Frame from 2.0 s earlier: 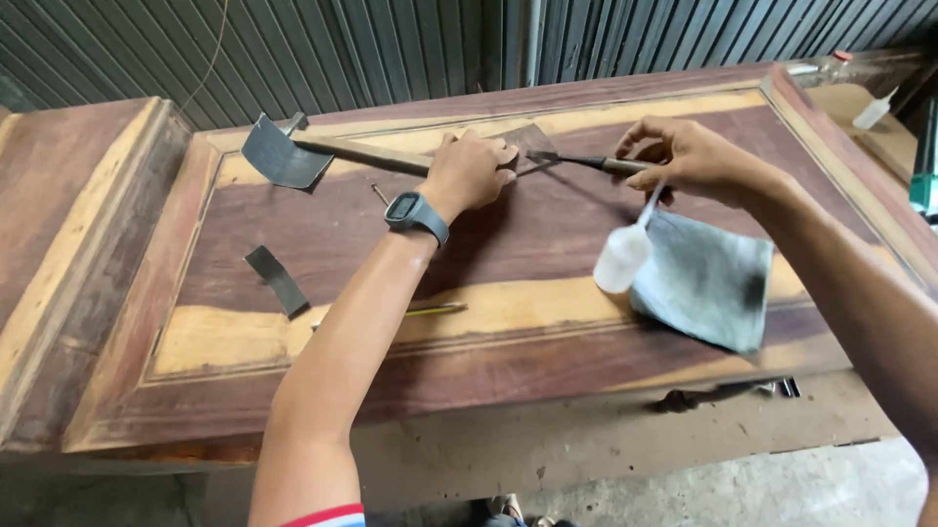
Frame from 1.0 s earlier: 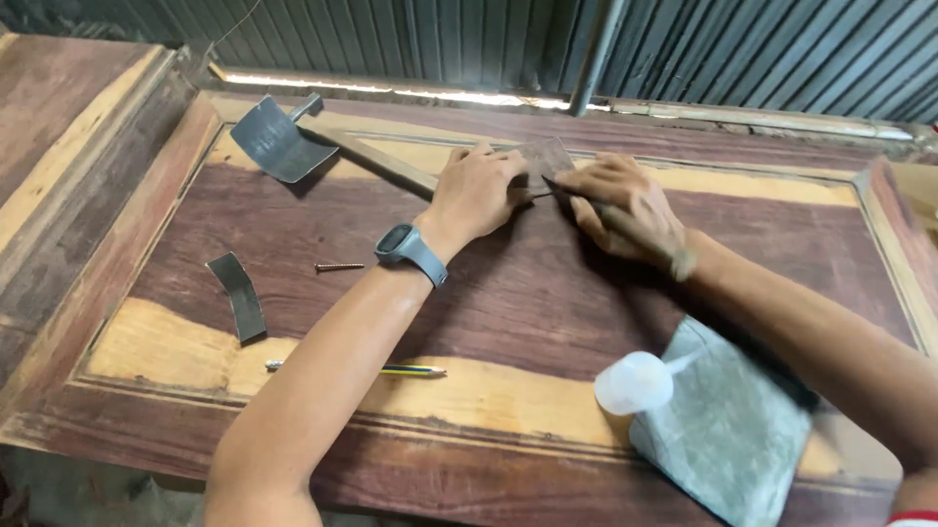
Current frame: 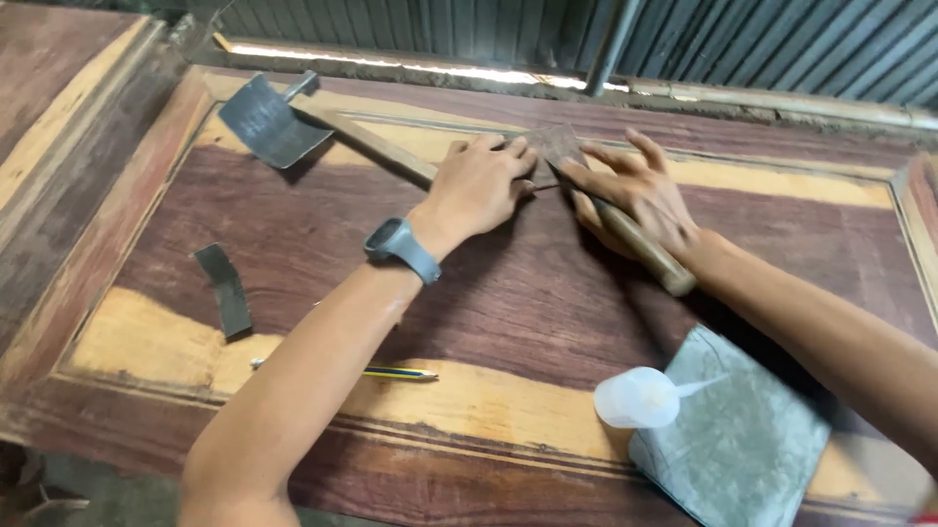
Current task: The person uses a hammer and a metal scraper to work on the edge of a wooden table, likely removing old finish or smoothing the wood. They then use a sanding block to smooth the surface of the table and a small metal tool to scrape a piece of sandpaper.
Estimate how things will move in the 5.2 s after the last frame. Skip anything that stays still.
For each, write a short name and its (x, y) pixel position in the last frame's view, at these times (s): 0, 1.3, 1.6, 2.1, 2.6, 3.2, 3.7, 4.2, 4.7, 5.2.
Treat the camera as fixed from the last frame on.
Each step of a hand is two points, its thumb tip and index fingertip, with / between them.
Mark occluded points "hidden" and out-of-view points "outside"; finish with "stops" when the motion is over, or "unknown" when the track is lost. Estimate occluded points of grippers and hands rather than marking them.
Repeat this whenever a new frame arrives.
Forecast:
wooden-handled metal chisel scraper: (616, 222) (601, 187) (606, 206) (600, 209) (604, 223) (613, 217) (591, 184) (599, 208) (583, 194) (590, 193)
left hand: (529, 186)/(534, 162) (541, 168)/(537, 143) (523, 167)/(535, 141) (521, 175)/(524, 144) (520, 173)/(523, 144) (519, 173)/(525, 143) (513, 172)/(523, 142) (522, 170)/(522, 142) stops
right hand: (580, 197)/(564, 169) (573, 178)/(555, 152) (568, 187)/(547, 163) (566, 191)/(552, 165) (570, 197)/(557, 167) (575, 193)/(563, 165) (562, 167)/(547, 137) (566, 185)/(550, 158) (559, 174)/(547, 142) (560, 174)/(545, 149)

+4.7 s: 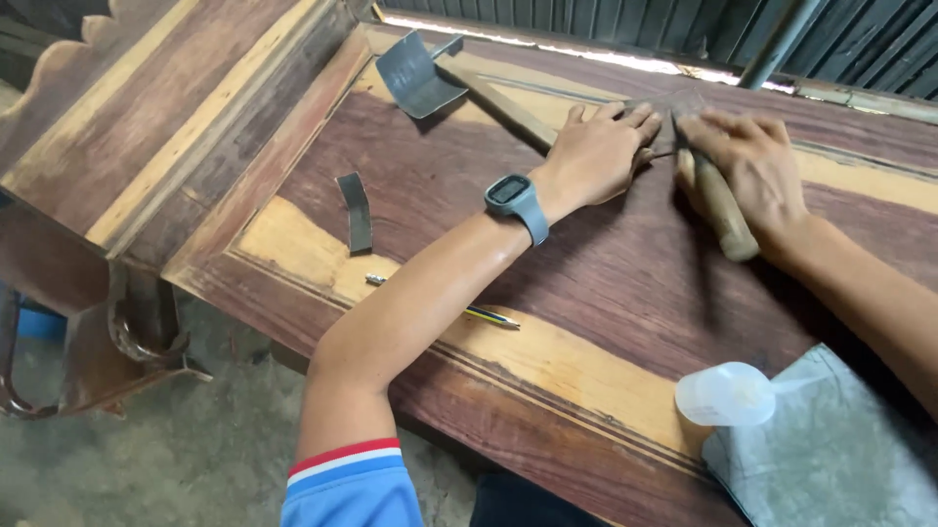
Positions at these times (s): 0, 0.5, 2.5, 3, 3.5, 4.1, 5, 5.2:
wooden-handled metal chisel scraper: (709, 183) (719, 182) hidden hidden (140, 360) (145, 346) (158, 320) (155, 318)
left hand: (652, 144)/(660, 109) (647, 145)/(656, 111) (557, 106)/(555, 121) (155, 206)/(170, 199) outside (110, 155)/(115, 147) stops

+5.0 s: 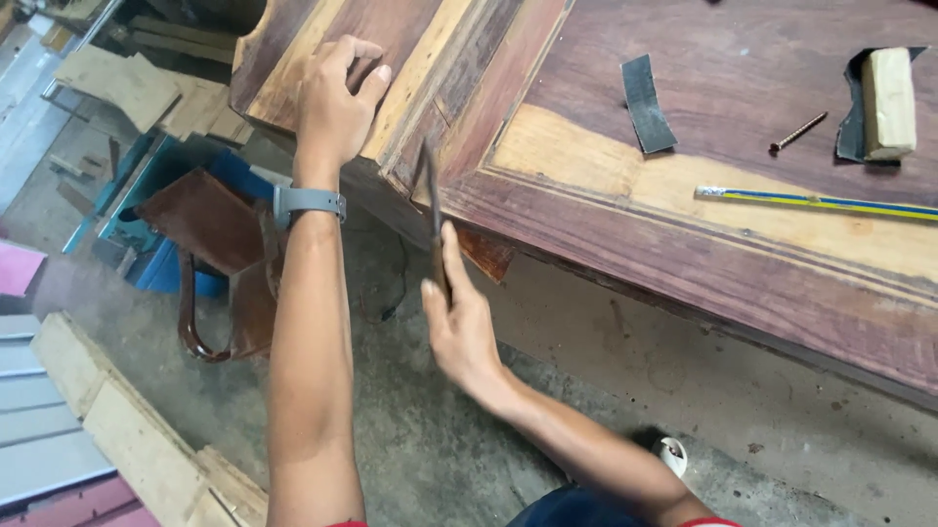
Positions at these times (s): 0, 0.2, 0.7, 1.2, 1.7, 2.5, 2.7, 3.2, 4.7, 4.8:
wooden-handled metal chisel scraper: (438, 242) (439, 239) (434, 253) (437, 250) (437, 241) (436, 243) (439, 228) (452, 207) (463, 151) (472, 152)
right hand: (427, 290)/(449, 233) (428, 287)/(450, 230) (427, 290)/(448, 233) (432, 283)/(454, 225) (429, 276)/(451, 215) (428, 271)/(445, 208) (430, 260)/(448, 200) (440, 215)/(459, 158) (456, 183)/(451, 144) (471, 179)/(460, 141)

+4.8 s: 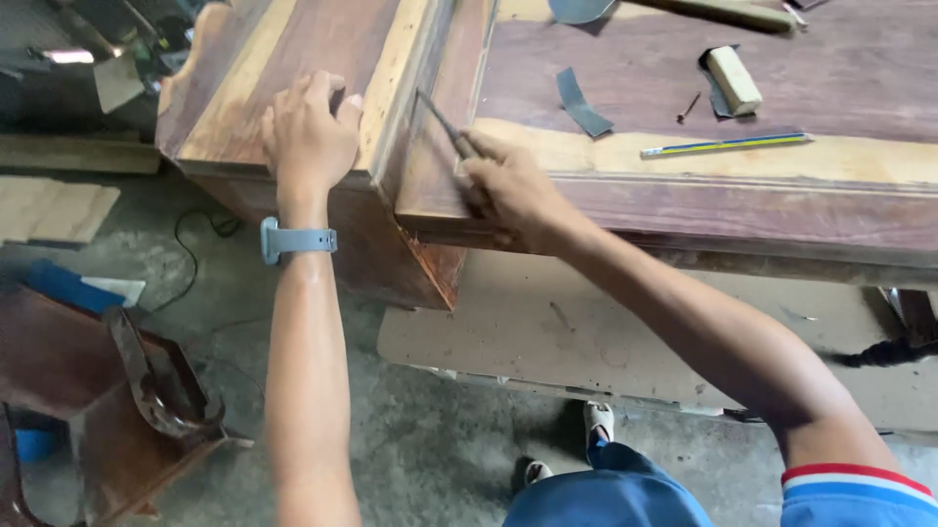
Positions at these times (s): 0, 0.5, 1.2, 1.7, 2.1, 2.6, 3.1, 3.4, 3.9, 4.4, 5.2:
wooden-handled metal chisel scraper: (465, 149) (476, 118) (521, 24) (516, 1) outside outside outside outside outside outside outside
left hand: (354, 99)/(344, 96) (356, 99)/(347, 95) (321, 89)/(326, 81) (283, 131)/(303, 137) (283, 127)/(304, 133) (279, 134)/(302, 149) (270, 154)/(293, 161) (272, 152)/(296, 159) (276, 148)/(297, 155) (274, 149)/(296, 155) (281, 139)/(303, 148)
right hand: (471, 172)/(448, 144) (481, 143)/(468, 101) (520, 23)/(514, 26) outside/(500, 2) unknown

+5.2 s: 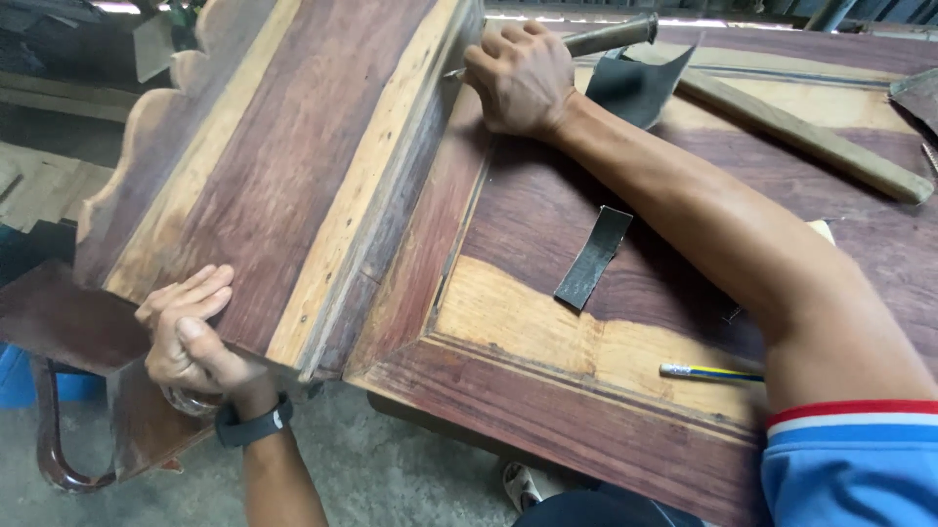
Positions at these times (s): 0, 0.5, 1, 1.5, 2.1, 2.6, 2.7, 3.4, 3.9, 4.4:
wooden-handled metal chisel scraper: (564, 48) (615, 15) (592, 28) (592, 2) outside outside outside (553, 24) outside outside
left hand: (186, 318)/(232, 298) (207, 213)/(235, 243) (457, 70)/(467, 20) outside (450, 13)/(436, 4) (375, 111)/(386, 75) (373, 112)/(384, 76) (376, 97)/(384, 69) (353, 100)/(366, 72) (352, 101)/(364, 75)
right hand: (463, 70)/(482, 69) (542, 32)/(538, 20) (527, 23)/(523, 36) outside/(516, 6) outside outside outside (502, 12)/(489, 28) outside outside

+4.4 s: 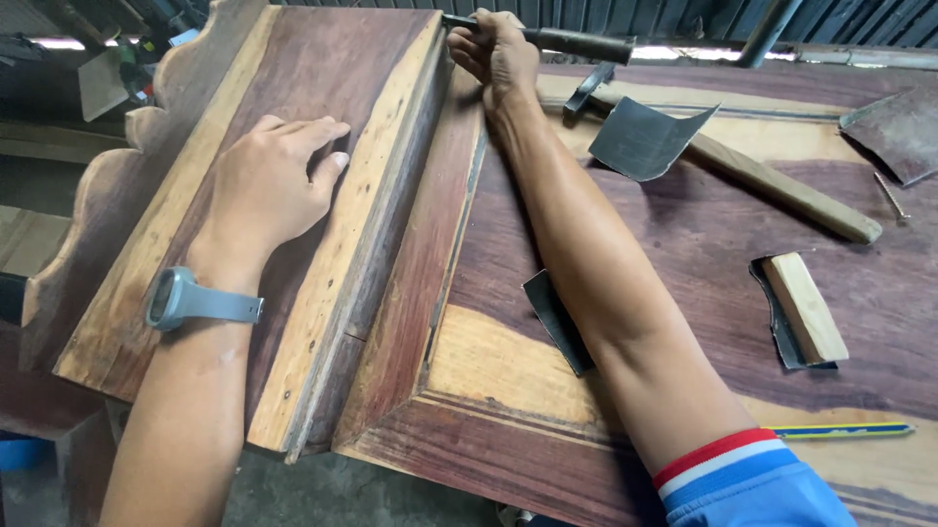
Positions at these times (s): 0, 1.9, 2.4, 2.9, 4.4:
wooden-handled metal chisel scraper: (539, 38) (500, 93) (487, 179) hidden (544, 100)
left hand: (334, 157)/(345, 129) (330, 154)/(345, 130) (521, 115)/(511, 66) (457, 128)/(451, 127) (545, 137)/(526, 86)
right hand: (478, 12)/(478, 19) (501, 24)/(502, 36) unknown

